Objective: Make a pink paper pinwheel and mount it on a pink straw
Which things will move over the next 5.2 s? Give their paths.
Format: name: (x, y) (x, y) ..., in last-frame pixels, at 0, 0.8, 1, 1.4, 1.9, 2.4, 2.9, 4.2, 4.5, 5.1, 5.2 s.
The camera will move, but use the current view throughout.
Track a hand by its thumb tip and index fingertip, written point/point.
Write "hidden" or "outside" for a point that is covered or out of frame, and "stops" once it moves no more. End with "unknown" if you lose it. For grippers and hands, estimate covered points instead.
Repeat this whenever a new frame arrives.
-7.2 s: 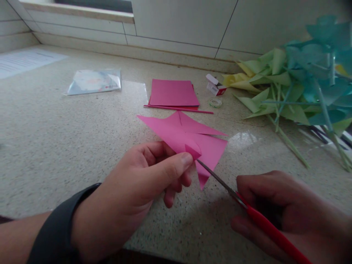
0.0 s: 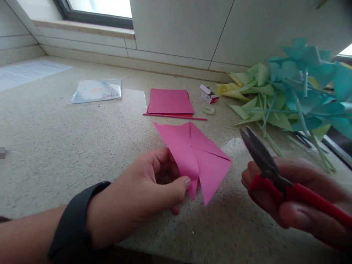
pink paper square with diagonal cuts: (193, 153) (199, 162) (197, 166) (199, 165) (199, 160) (198, 162) (186, 159) (201, 158) (206, 156) (211, 156) (209, 155)
red-handled scissors: (281, 183) (256, 135) (251, 138) (249, 139) (242, 144) (240, 145) (238, 146) (235, 161) (239, 159) (251, 154) (252, 154)
left hand: (198, 183)/(196, 177) (169, 159)/(168, 165) (164, 150)/(164, 154) (184, 211)/(193, 192) (201, 217)/(202, 213) (202, 213)/(207, 219) (197, 213)/(204, 204) (202, 190)/(202, 172) (214, 196)/(218, 187) (208, 202)/(201, 177) (208, 187)/(193, 211)
right hand: (286, 210)/(267, 208) (236, 143)/(254, 159) (233, 147)/(251, 160) (232, 149)/(250, 160) (230, 155)/(246, 164) (229, 156)/(247, 166) (226, 160)/(250, 168) (217, 191)/(229, 190) (212, 201)/(216, 190) (220, 190)/(225, 182) (221, 188)/(231, 186)

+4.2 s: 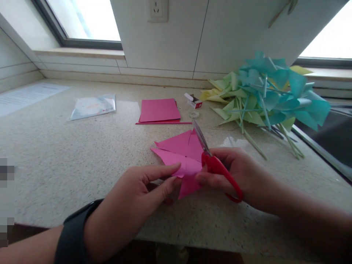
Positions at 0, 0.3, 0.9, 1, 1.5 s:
red-handled scissors: (208, 155) (207, 151) (213, 147) (215, 147) (212, 150)
left hand: (182, 179)/(185, 168) (191, 183)/(198, 178) (187, 189)/(184, 171) (185, 177)/(177, 198) (193, 182)/(188, 198)
right hand: (194, 179)/(206, 179) (186, 185)/(192, 178) (191, 176)/(198, 171) (192, 175)/(203, 173) (188, 180)/(198, 173)

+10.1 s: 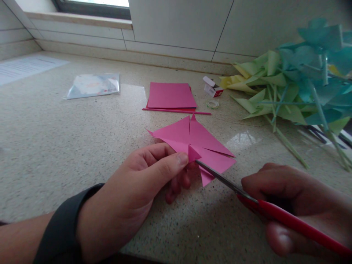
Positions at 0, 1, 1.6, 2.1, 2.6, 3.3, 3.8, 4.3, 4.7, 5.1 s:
pink paper square with diagonal cuts: (192, 144) (199, 149) (206, 155) (192, 149) (196, 149) (193, 148) (197, 141) (202, 138) (203, 139) (207, 139)
red-handled scissors: (253, 202) (278, 210) (269, 149) (256, 141) (258, 137) (257, 140) (255, 142) (244, 150) (252, 157) (252, 147)
left hand: (192, 155)/(193, 176) (199, 170)/(200, 178) (186, 178)/(192, 180) (153, 141)/(158, 142) (195, 206)/(212, 194) (192, 187)/(190, 195) (193, 178)/(197, 179) (198, 174)/(199, 169) (203, 181)/(203, 177) (203, 179)/(202, 177)
right hand: (246, 243)/(231, 202) (310, 260)/(270, 207) (261, 171)/(280, 183) (247, 166)/(264, 169) (246, 157)/(264, 164) (245, 161)/(268, 168) (242, 170)/(255, 178) (226, 186)/(239, 183) (229, 208)/(240, 189) (225, 189)/(236, 180)

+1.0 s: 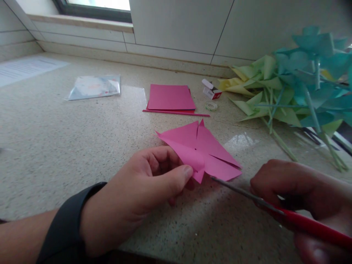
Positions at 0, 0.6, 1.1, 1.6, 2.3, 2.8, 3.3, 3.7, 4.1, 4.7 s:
pink paper square with diagonal cuts: (197, 150) (203, 156) (191, 150) (194, 150) (192, 149) (195, 142) (200, 140) (201, 140) (205, 140) (207, 141)
red-handled scissors: (272, 209) (263, 151) (252, 143) (254, 139) (253, 142) (251, 143) (241, 151) (247, 158) (247, 148) (247, 148)
left hand: (197, 170)/(198, 178) (184, 178)/(190, 179) (153, 143)/(158, 143) (193, 205)/(209, 193) (191, 186)/(189, 195) (191, 178)/(196, 179) (197, 174)/(198, 169) (201, 181)/(201, 177) (201, 179)/(201, 177) (208, 186)/(198, 180)
right hand: (301, 255)/(265, 206) (256, 171)/(274, 182) (243, 166)/(260, 170) (242, 158)/(260, 165) (241, 162)/(263, 168) (238, 170)/(250, 177) (222, 185)/(235, 183) (225, 206)/(236, 188) (221, 188)/(232, 180) (216, 178)/(228, 178)

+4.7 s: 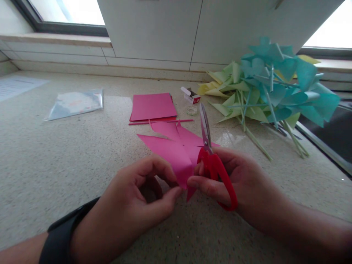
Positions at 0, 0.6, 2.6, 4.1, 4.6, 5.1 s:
pink paper square with diagonal cuts: (179, 149) (175, 152) (159, 144) (158, 145) (158, 145) (155, 143)
red-handled scissors: (209, 152) (211, 153) hidden hidden (214, 192) (214, 192)
left hand: (181, 190)/(173, 186) (190, 192)/(179, 209) (165, 162)/(163, 174) (165, 164)/(161, 179) (165, 164)/(162, 179) (164, 158)/(157, 173)

